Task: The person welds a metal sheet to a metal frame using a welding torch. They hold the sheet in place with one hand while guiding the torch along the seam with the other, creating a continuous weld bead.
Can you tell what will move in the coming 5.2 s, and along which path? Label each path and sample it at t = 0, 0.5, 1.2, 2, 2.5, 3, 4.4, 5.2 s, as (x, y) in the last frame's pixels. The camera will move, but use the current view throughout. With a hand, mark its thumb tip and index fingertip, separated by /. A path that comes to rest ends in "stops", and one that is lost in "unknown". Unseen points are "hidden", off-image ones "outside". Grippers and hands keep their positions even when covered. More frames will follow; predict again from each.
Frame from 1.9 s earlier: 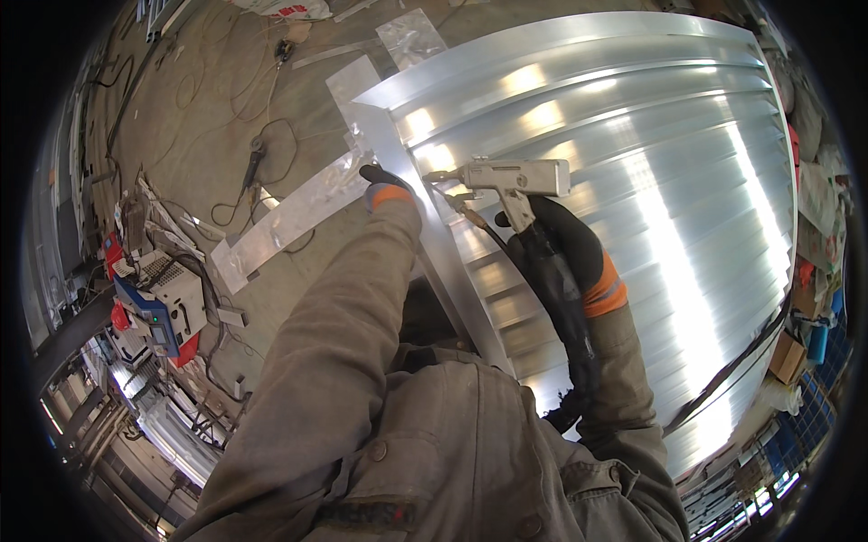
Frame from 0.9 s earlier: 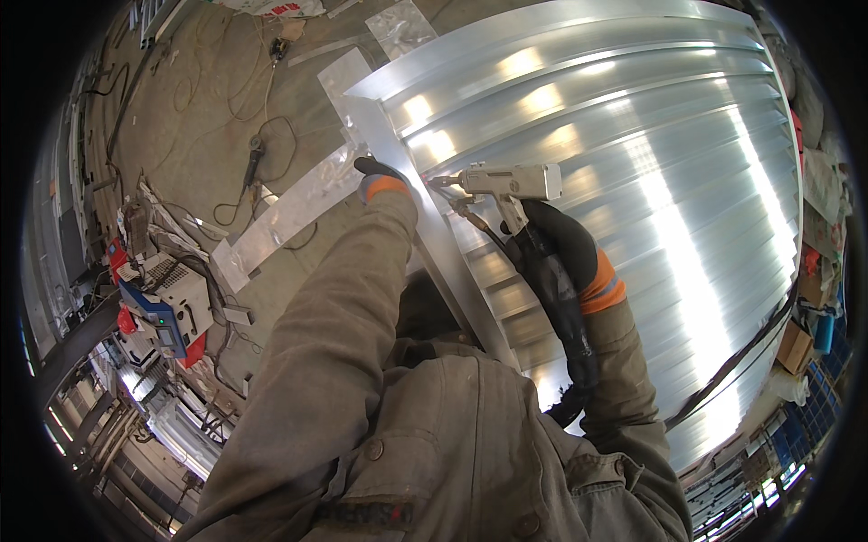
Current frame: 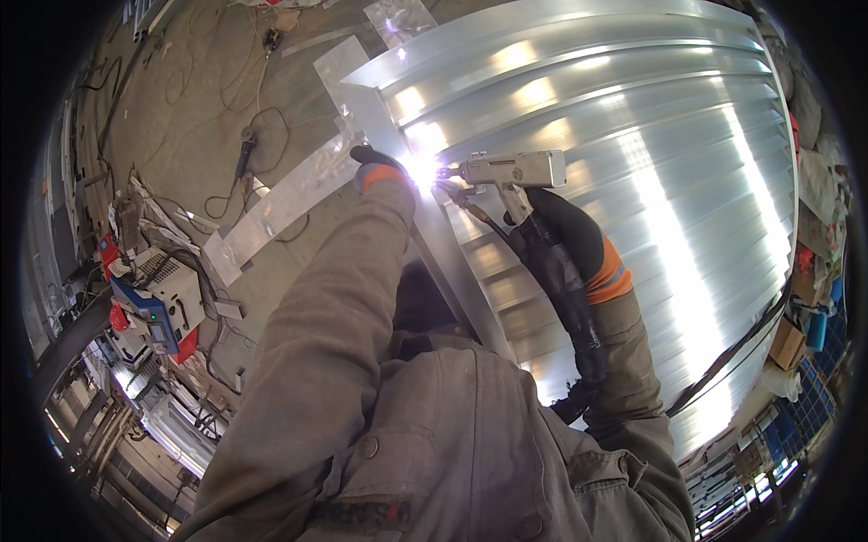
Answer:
silver handheld laser welding torch: (510, 173) (517, 182) (523, 193) (532, 225) (528, 222) (531, 221) (542, 241) (564, 272)
left hand: (358, 151)/(377, 166) (352, 148)/(377, 163) (370, 153)/(376, 163) (349, 149)/(364, 162) (349, 152)/(362, 163) (385, 175)/(379, 166) (391, 168)/(378, 152) (384, 167)/(368, 160)
right hand: (521, 238)/(518, 199) (524, 251)/(520, 211) (529, 263)/(532, 219) (558, 253)/(531, 262) (547, 263)/(529, 254) (548, 265)/(529, 246) (567, 275)/(540, 274) (587, 301)/(558, 304)

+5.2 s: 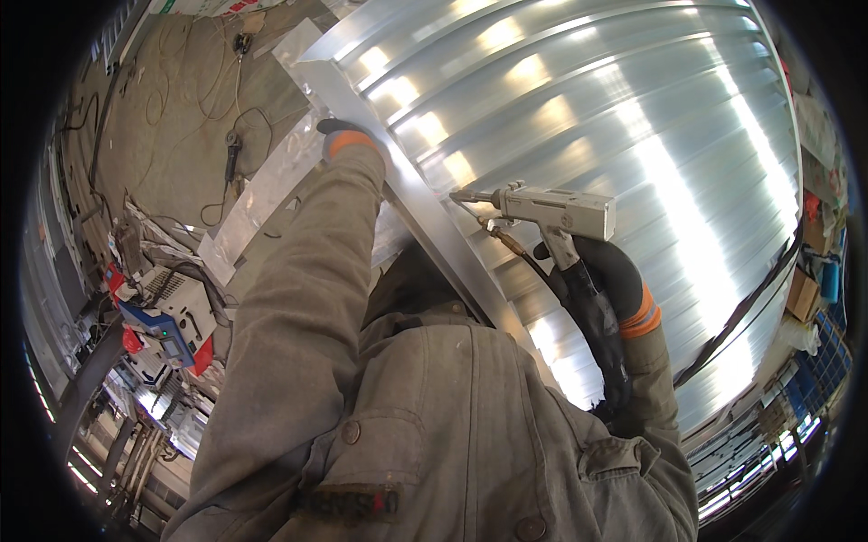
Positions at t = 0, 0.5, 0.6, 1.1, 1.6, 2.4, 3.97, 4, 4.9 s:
silver handheld laser welding torch: (549, 213) (534, 216) (534, 216) (533, 213) (537, 216) (546, 231) (554, 259) stops
right hand: (579, 241)/(548, 249) (565, 258)/(546, 248) (563, 259)/(544, 253) (563, 235)/(544, 262) (565, 239)/(545, 268) (576, 262)/(551, 275) (578, 286)/(556, 301) stops

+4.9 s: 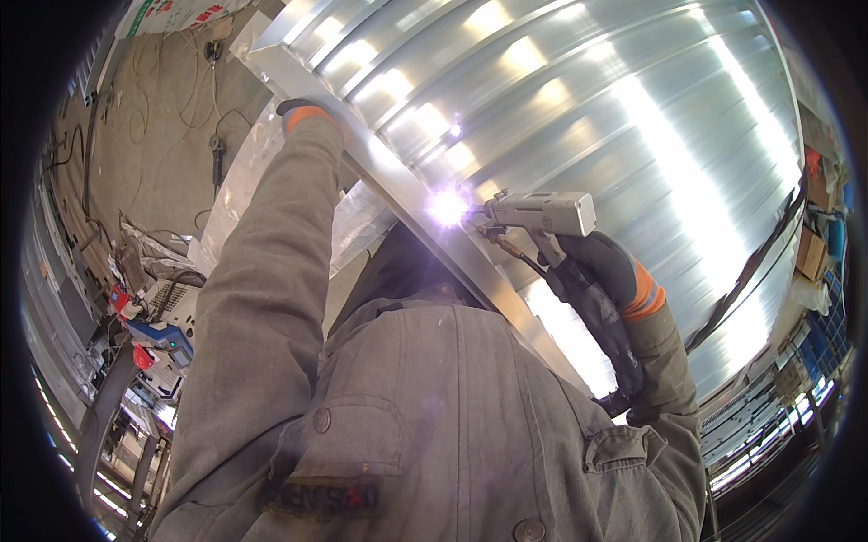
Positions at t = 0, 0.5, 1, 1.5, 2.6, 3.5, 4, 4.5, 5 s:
silver handheld laser welding torch: (538, 215) (545, 224) (549, 233) (571, 255) (557, 250) (562, 260) (566, 268) (580, 289) (612, 438)
left hand: (333, 125)/(308, 109) (332, 123)/(311, 109) (329, 120)/(311, 110) (330, 122)/(310, 113) (327, 118)/(310, 112) (330, 114)/(308, 108) (330, 114)/(309, 106) (327, 111)/(307, 105) (331, 96)/(315, 91)
right hand: (566, 241)/(545, 260) (572, 250)/(547, 263) (575, 256)/(551, 266) (597, 275)/(568, 281) (580, 273)/(559, 283) (585, 284)/(563, 288) (588, 291)/(562, 285) (596, 316)/(571, 313) (596, 466)/(607, 451)

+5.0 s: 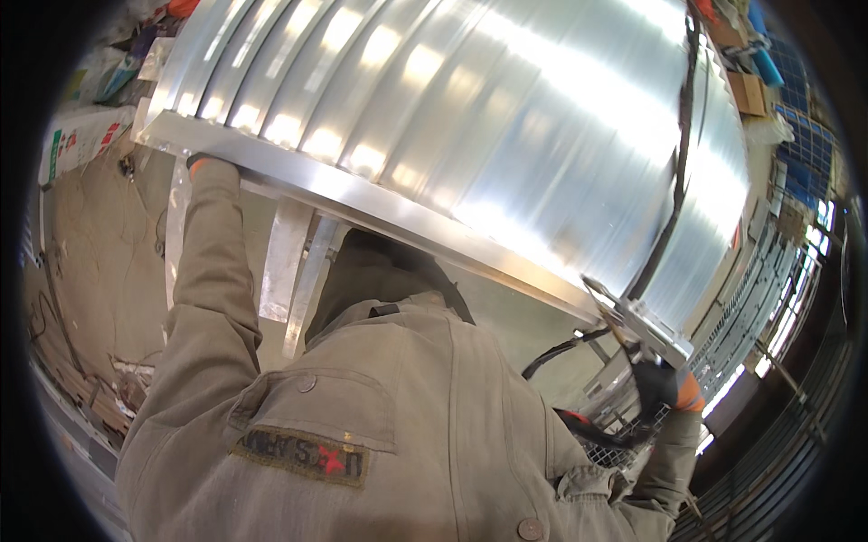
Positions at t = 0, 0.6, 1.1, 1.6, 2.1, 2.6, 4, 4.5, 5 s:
silver handheld laser welding torch: (643, 329) (681, 310) (582, 252) (518, 193) (499, 186) (499, 189) (514, 190) (522, 193) (535, 199)
left hand: (232, 149)/(217, 152) (309, 154)/(296, 152) (314, 160)/(303, 164) (311, 173)/(304, 178) (302, 179)/(298, 184) (300, 183)/(298, 187) (300, 172)/(294, 182) (296, 174)/(290, 182) (301, 179)/(296, 185)
right hand: (642, 367)/(646, 345) (679, 333)/(690, 310) (589, 281)/(576, 261) (528, 216)/(523, 218) (511, 210)/(505, 208) (511, 216)/(508, 214) (522, 214)/(519, 214) (530, 218)/(526, 220) (545, 219)/(535, 219)

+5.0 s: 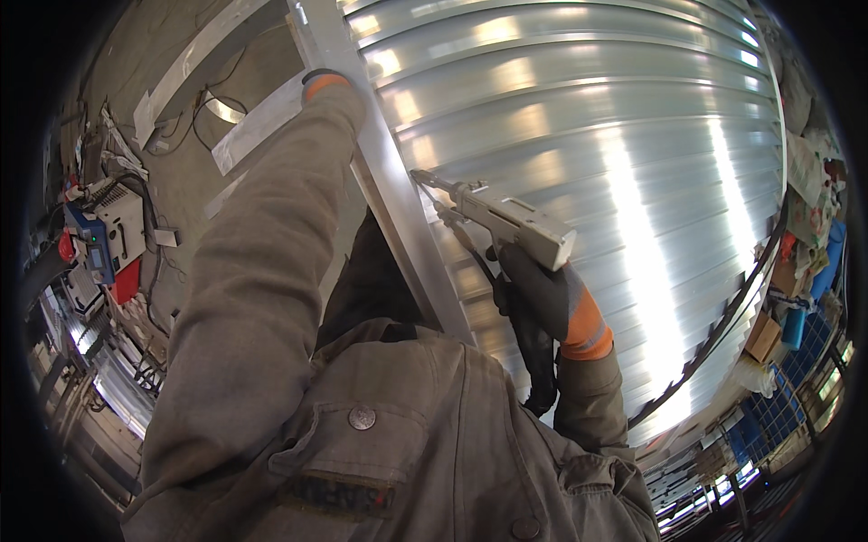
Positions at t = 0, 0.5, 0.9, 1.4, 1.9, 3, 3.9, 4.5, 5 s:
silver handheld laser welding torch: (510, 225) (506, 231) (505, 230) (504, 228) (509, 229) (518, 250) (526, 281) (515, 273) (517, 275)
left hand: (344, 78)/(337, 81) (342, 79)/(335, 82) (342, 78)/(335, 81) (343, 77)/(335, 79) (339, 79)/(332, 82) (341, 84)/(333, 84) (337, 86)/(328, 84) (338, 88)/(329, 84) (326, 93)/(315, 89)
right hand: (502, 250)/(494, 248) (499, 261)/(493, 260) (492, 260)/(487, 255) (496, 254)/(487, 249) (498, 253)/(488, 254) (513, 278)/(506, 282) (519, 313)/(511, 307) (510, 303)/(502, 298) (512, 302)/(504, 294)

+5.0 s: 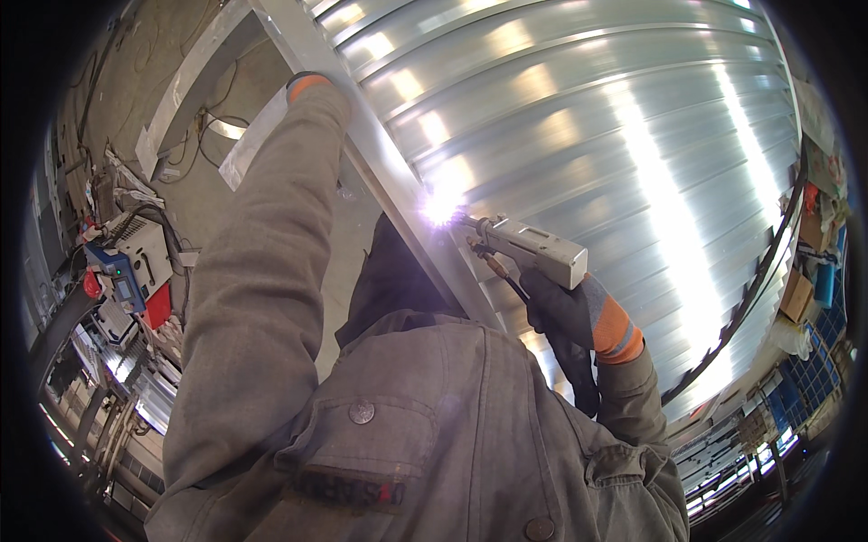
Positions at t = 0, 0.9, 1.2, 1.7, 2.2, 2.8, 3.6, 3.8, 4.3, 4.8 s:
silver handheld laser welding torch: (530, 249) (539, 263) (542, 269) (546, 279) (558, 303) (544, 292) (546, 292) (548, 294) (551, 301) (554, 310)
right hand: (526, 278)/(519, 270) (535, 290)/(529, 292) (538, 297)/(533, 298) (540, 307)/(533, 297) (553, 334)/(542, 318) (540, 324)/(530, 310) (540, 326)/(531, 304) (544, 329)/(533, 303) (548, 335)/(537, 308) (550, 344)/(539, 326)

